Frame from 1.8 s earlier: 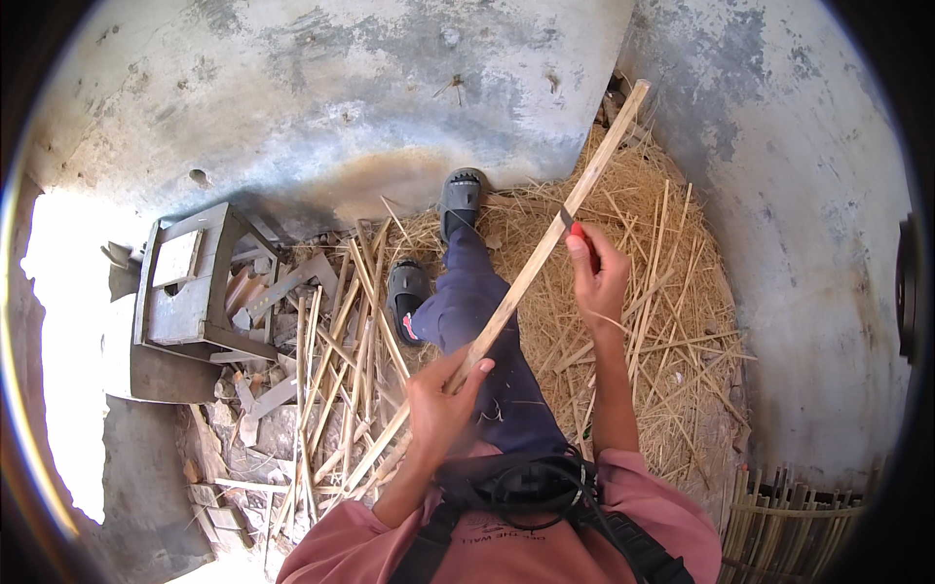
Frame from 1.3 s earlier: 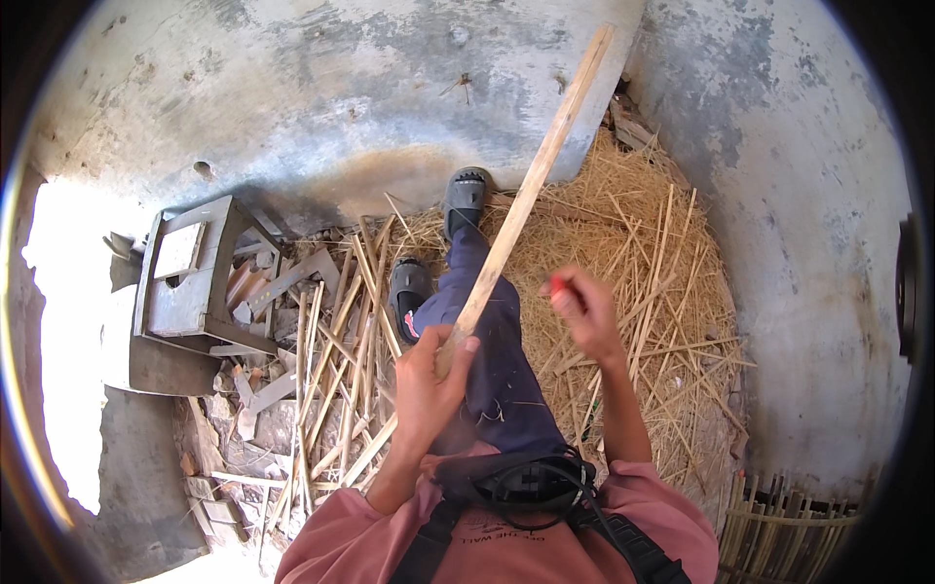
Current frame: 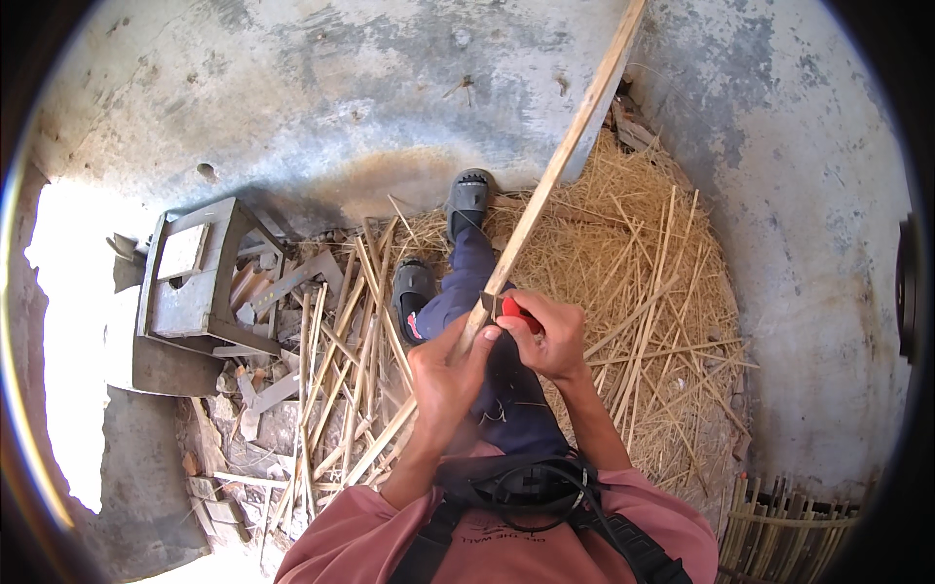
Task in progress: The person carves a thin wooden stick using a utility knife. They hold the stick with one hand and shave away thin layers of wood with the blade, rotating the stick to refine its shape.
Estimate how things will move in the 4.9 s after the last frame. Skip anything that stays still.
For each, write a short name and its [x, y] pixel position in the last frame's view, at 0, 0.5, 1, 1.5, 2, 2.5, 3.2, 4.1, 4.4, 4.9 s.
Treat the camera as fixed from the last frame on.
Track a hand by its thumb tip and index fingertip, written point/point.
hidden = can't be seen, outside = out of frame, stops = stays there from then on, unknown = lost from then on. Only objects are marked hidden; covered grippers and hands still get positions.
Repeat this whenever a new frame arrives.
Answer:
long thin wooden stick: [511, 251] [506, 254] [511, 288] [506, 291] [506, 297] [502, 295] [505, 289] [467, 281] [484, 280] [521, 290]
red utility knife: [514, 310] [512, 305] [584, 224] [620, 177] [642, 147] [629, 168] [646, 187] [653, 166] [627, 206] [622, 215]
left hand: [493, 331]/[476, 310] [478, 331]/[463, 312] [474, 362]/[463, 344] [464, 370]/[453, 355] [464, 377]/[451, 362] [462, 376]/[452, 367] [439, 364]/[458, 380] [410, 363]/[437, 389] [423, 354]/[459, 381] [459, 348]/[486, 360]
right hand: [496, 317]/[508, 297] [504, 305]/[515, 288] [576, 223]/[580, 213] [609, 175]/[610, 170] [636, 141]/[635, 139] [633, 139]/[615, 149] [626, 175]/[627, 168] [637, 160]/[638, 148] [610, 187]/[601, 172] [589, 197]/[581, 177]

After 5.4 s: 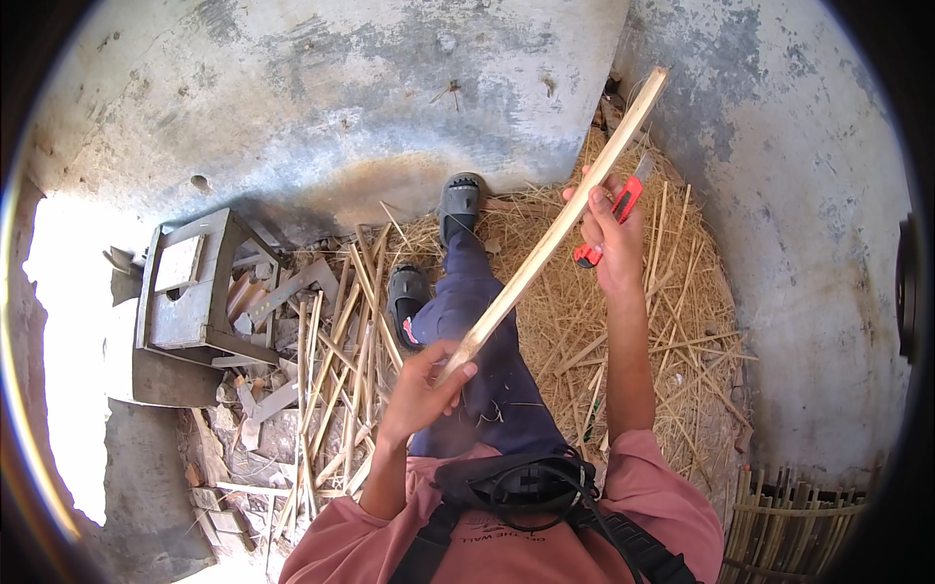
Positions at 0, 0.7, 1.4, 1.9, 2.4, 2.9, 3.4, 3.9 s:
long thin wooden stick: [517, 286] [504, 248] [510, 257] [509, 255] [515, 271] [517, 275] [494, 230] [498, 227]
red utility knife: [619, 209] [500, 334] [496, 348] [490, 350] [536, 287] [576, 238] [504, 331] [490, 345]
left hand: [474, 370]/[471, 358] [493, 360]/[475, 338] [499, 360]/[464, 346] [500, 361]/[465, 321] [498, 351]/[470, 312] [489, 381]/[464, 367] [504, 364]/[474, 346] [504, 362]/[471, 348]
right hand: [595, 187]/[586, 169] [483, 346]/[490, 325] [484, 359]/[485, 337] [477, 366]/[481, 338] [507, 284]/[492, 270] [550, 231]/[534, 218] [491, 340]/[493, 321] [478, 359]/[482, 336]

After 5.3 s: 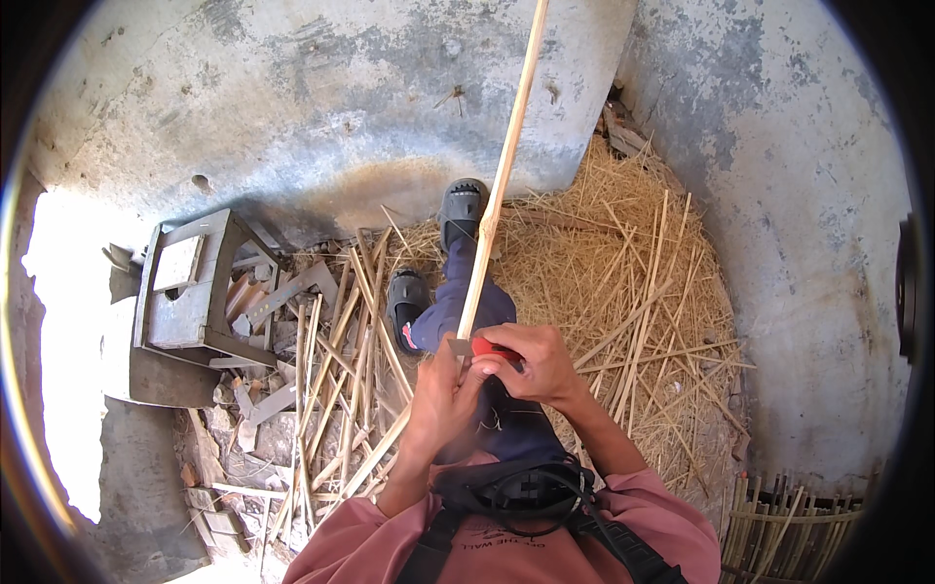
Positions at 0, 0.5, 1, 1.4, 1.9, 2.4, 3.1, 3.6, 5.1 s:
long thin wooden stick: [486, 238] [488, 235] [517, 249] [519, 253] [520, 259] [519, 250] [531, 267] [536, 267] [524, 263]
red utility knife: [486, 349] [489, 344] [573, 258] [564, 285] [572, 284] [625, 273] [563, 290] [522, 336] [517, 323]
left hand: [495, 358]/[470, 353] [495, 353]/[473, 349] [488, 381]/[465, 384] [478, 368]/[460, 375] [477, 366]/[456, 372] [466, 372]/[451, 382] [491, 353]/[479, 330] [508, 359]/[493, 338] [497, 342]/[487, 331]
right hand: [481, 358]/[483, 339] [486, 354]/[485, 333] [561, 258]/[560, 251] [547, 280]/[532, 267] [538, 293]/[537, 290] [590, 256]/[597, 230] [515, 295]/[513, 258] [508, 347]/[513, 327] [503, 329]/[511, 303]

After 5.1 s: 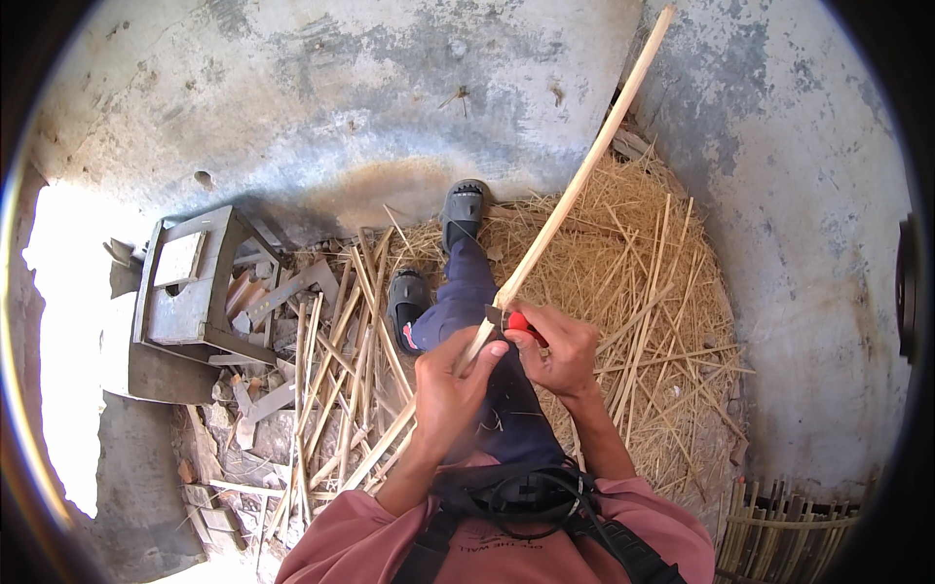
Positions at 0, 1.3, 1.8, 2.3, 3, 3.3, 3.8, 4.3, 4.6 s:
long thin wooden stick: [527, 264] [528, 266] [539, 284] [539, 288] [530, 278] [539, 287] [536, 279] stops
red utility knife: [520, 324] [514, 339] [545, 315] [559, 304] [627, 286] [611, 272] stops
left hand: [499, 343]/[489, 331] [499, 366]/[483, 355] [494, 367]/[483, 362] [487, 372]/[476, 369] [477, 363]/[463, 356] stops
right hand: [505, 330]/[514, 305] [498, 352]/[509, 330] [521, 327]/[538, 312] [539, 314]/[553, 300] [615, 262]/[594, 254] [581, 254]/[575, 253] [566, 259]/[565, 257] stops

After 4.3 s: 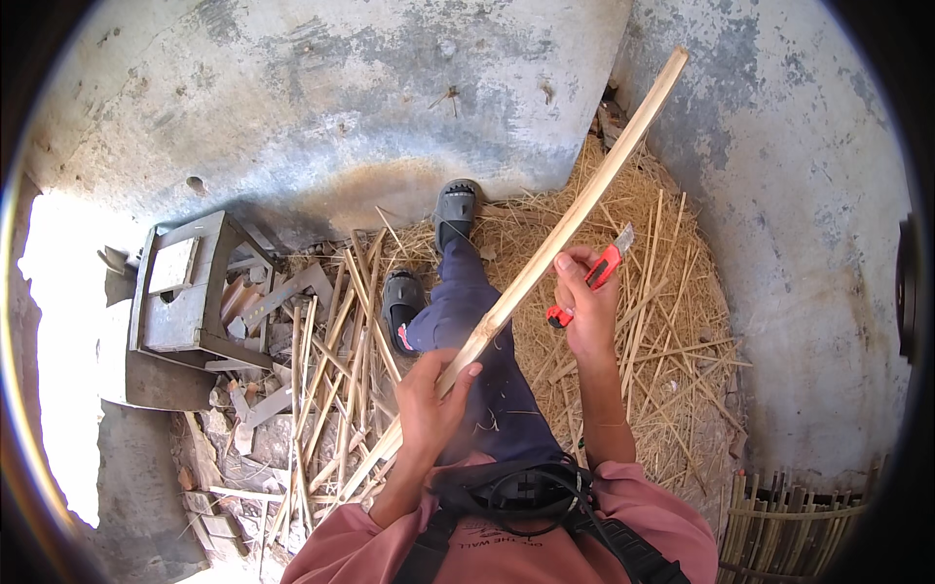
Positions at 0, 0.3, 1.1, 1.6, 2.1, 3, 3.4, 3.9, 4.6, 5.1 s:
long thin wooden stick: [527, 277] [526, 278] [497, 271] [470, 262] [410, 235] [215, 217] [264, 219] [345, 243] [453, 245] [566, 316]
red utility knife: [598, 272] [598, 272] [590, 288] [588, 316] [577, 344] [654, 334] [610, 364] [584, 380] [588, 339] [523, 246]
thin wood sliver: hidden hidden [508, 308] [496, 332] [476, 355] hidden hidden hidden hidden hidden
left hand: [476, 365]/[458, 359] [476, 365]/[458, 359] [458, 353]/[450, 348] [439, 337]/[440, 340] [399, 309]/[401, 313] [256, 296]/[266, 300] [275, 310]/[284, 317] [345, 317]/[350, 322] [429, 328]/[421, 326] [529, 352]/[522, 345]
right hand: [559, 258]/[557, 256] [560, 259]/[558, 256] [560, 270]/[554, 271] [550, 303]/[551, 303] [536, 337]/[540, 335] [633, 320]/[628, 321] [623, 317]/[626, 322] [577, 378]/[585, 362] [579, 331]/[583, 323] [524, 259]/[532, 260]

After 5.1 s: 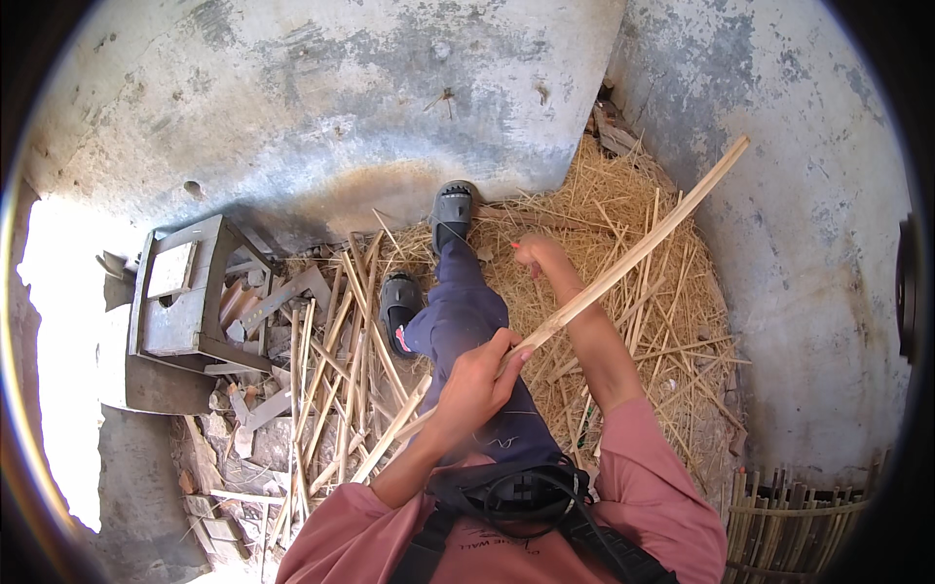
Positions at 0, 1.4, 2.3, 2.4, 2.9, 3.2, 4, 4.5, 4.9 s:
long thin wooden stick: [562, 317] [516, 292] [509, 259] [512, 260] [518, 259] [511, 254] [513, 259] [516, 259] [522, 258]
red utility knife: [520, 247] [543, 246] [550, 312] [523, 335] [499, 345] [495, 341] [541, 294] [522, 317] [534, 311]
left hand: [526, 353]/[519, 345] [503, 309]/[494, 311] [495, 362]/[473, 344] [499, 367]/[479, 347] [508, 362]/[483, 343] [496, 355]/[473, 336] [487, 356]/[463, 355] [469, 353]/[458, 354] [478, 354]/[466, 338]
right hand: [521, 260]/[529, 261] [541, 261]/[544, 254] [533, 324]/[531, 298] [512, 351]/[512, 322] [494, 357]/[497, 329] [488, 353]/[493, 325] [536, 295]/[545, 275] [508, 329]/[515, 308] [507, 327]/[516, 300]

